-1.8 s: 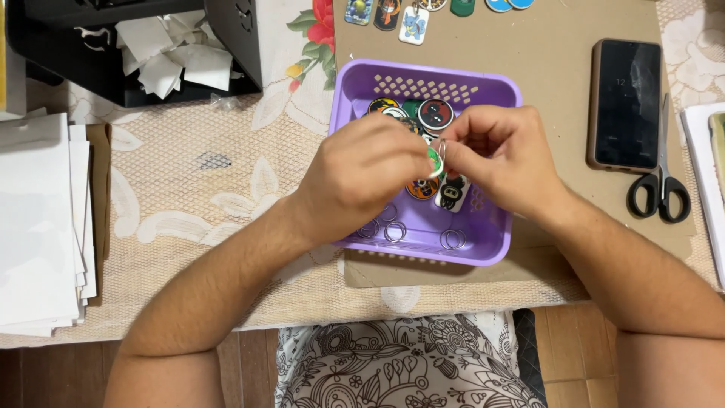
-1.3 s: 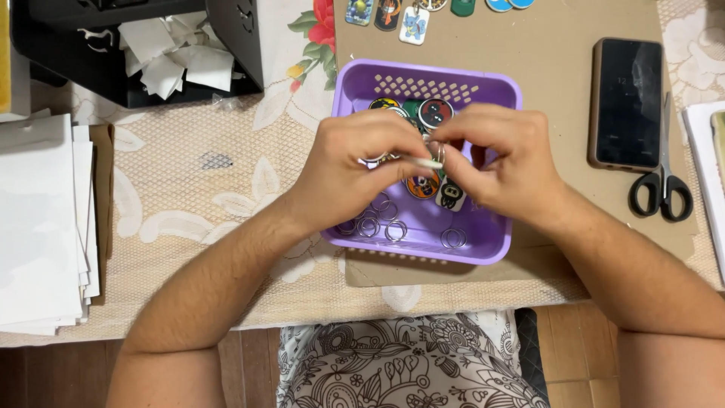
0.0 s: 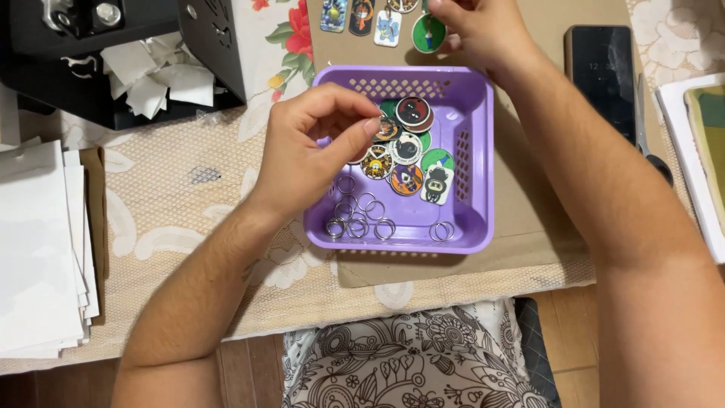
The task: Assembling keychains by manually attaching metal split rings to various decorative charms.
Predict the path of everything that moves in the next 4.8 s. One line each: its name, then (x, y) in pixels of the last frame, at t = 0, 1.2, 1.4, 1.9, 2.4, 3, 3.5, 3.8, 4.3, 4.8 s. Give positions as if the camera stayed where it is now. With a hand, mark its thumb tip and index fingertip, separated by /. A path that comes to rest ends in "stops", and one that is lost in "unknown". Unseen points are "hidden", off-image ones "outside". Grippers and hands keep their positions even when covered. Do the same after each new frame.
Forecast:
orange and purple round charm: (406, 179) (405, 180) (402, 172) (352, 108) (363, 125) (375, 135) (388, 141) (387, 139) (393, 155) (393, 151)
metal split ring: (431, 9) (415, 20) stops
metal split ring: hidden hidden hidden hidden hidden (409, 142) (412, 144) (411, 149) (417, 153) (419, 152)
left hand: (379, 126)/(377, 117) (380, 149)/(380, 149) (388, 145)/(379, 141) (362, 116)/(339, 115) (373, 125)/(365, 111) (382, 138)/(393, 128) (401, 150)/(404, 139) (397, 147)/(401, 137) (410, 166)/(415, 149) (404, 157)/(405, 150)
right hand: (431, 4)/(432, 5) (422, 194)/(402, 169) (404, 183)/(412, 166) (374, 203)/(367, 179) (381, 216)/(385, 205) (412, 141)/(410, 119) (413, 149)/(425, 125) (411, 156)/(418, 142) (419, 153)/(421, 141) (423, 150)/(427, 137)

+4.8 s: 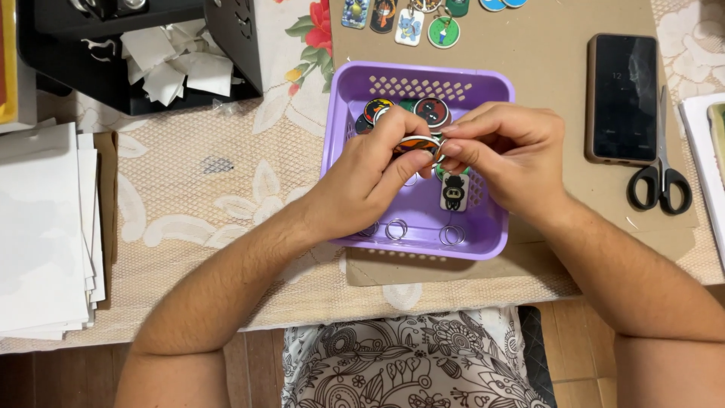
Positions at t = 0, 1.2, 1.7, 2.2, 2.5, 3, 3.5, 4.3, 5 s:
orange and purple round charm: (417, 145) (416, 156) (422, 180) (420, 145) (419, 158) (416, 157) (416, 157) (476, 32) (473, 26)
metal split ring: (439, 150) (436, 158) (434, 174) (440, 139) (440, 150) (437, 151) (439, 154) (483, 7) (477, 6)
left hand: (425, 153)/(426, 146) (425, 169)/(421, 153) (427, 185)/(417, 178) (425, 148)/(430, 140) (433, 157)/(435, 156) (430, 155)/(433, 153) (432, 160)/(433, 156) (400, 117)/(404, 109) (384, 162)/(384, 162)
right hand: (444, 147)/(448, 135) (441, 158)/(442, 149) (437, 161)/(437, 162) (443, 136)/(442, 119) (443, 141)/(444, 143) (440, 138)/(441, 141) (438, 142)/(444, 148) outside/(494, 5) (422, 193)/(416, 181)

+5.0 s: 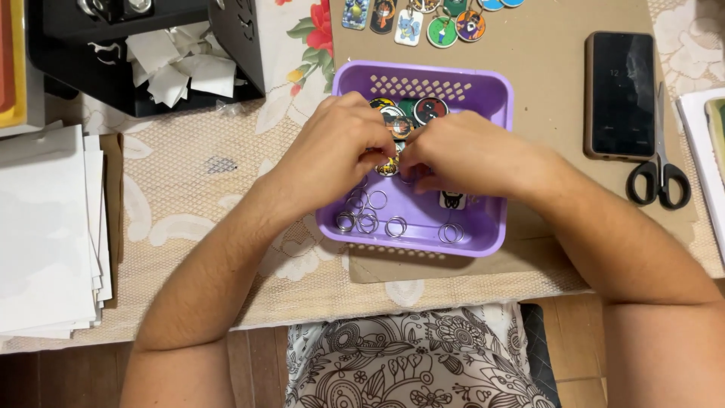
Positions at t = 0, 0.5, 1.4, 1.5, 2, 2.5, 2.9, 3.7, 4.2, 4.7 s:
white and yellow round charm: (387, 164) (393, 160) (420, 137) (421, 136) (423, 134) (422, 143) (421, 149) (416, 122) (430, 142) (423, 143)
metal split ring: (406, 176) (421, 156) (448, 121) (449, 121) (445, 123) (446, 138) (441, 145) (435, 126) (447, 130) (445, 138)
left hand: (385, 161)/(385, 161) (383, 148)/(399, 140) (425, 135)/(428, 114) (431, 142)/(434, 115) (429, 131)/(444, 115) (433, 146)/(433, 125) (428, 156)/(422, 139) (424, 129)/(422, 124) (433, 137)/(432, 141) (441, 146)/(439, 143)
right hand: (422, 191)/(416, 179) (421, 179)/(425, 175) (444, 123)/(451, 102) (445, 119)/(452, 104) (448, 119)/(454, 113) (448, 129)/(452, 124) (446, 133)/(448, 132) (442, 126)/(448, 130) (449, 123)/(452, 148) (446, 129)/(449, 138)

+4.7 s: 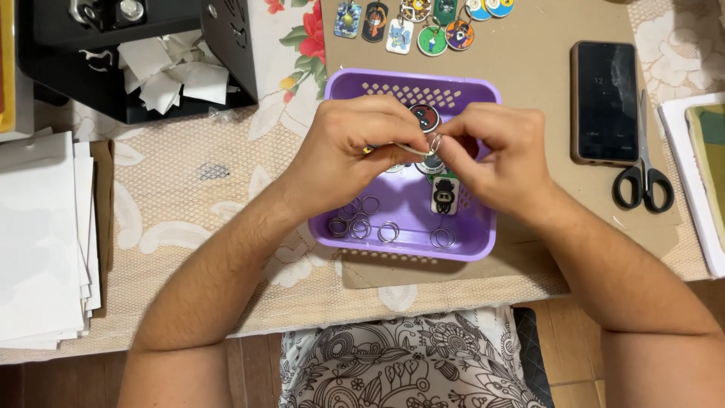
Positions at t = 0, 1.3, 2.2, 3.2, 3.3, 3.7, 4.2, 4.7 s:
white and yellow round charm: (412, 148) (483, 40) (479, 29) stops
dark red round charm with yellow-haired figure: hidden (357, 163) (356, 163) (383, 128) (381, 123) (397, 122) (388, 130) (379, 123)
metal split ring: (435, 144) (494, 18) (482, 9) stops
metal split ring: hidden (368, 208) hidden (405, 137) (407, 130) (419, 130) (420, 122) (411, 138)
left hand: (431, 152)/(429, 148) (386, 91)/(387, 71) (370, 137)/(372, 136) (394, 135)/(394, 128) (396, 123)/(404, 119) (406, 125)/(413, 113) (423, 144)/(418, 131) (415, 136)/(408, 139)
right hand: (436, 134)/(440, 143) (498, 12)/(498, 24) (378, 214)/(371, 193) (415, 145)/(411, 130) (418, 134)/(413, 118) (424, 125)/(425, 116) (425, 115)/(425, 109) (412, 137)/(413, 120)

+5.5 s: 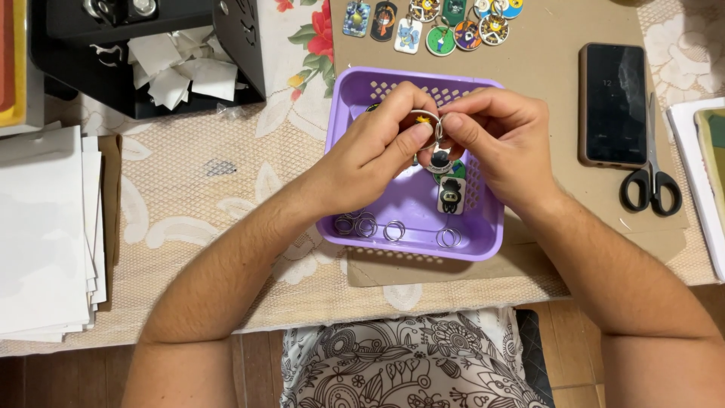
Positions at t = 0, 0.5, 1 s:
dark red round charm with yellow-haired figure: (420, 125) (415, 133) (414, 140)
left hand: (422, 125)/(440, 120) (428, 136)/(430, 121) (427, 142)/(425, 127)
right hand: (446, 115)/(440, 110) (443, 125)/(439, 119) (439, 129)/(437, 122)

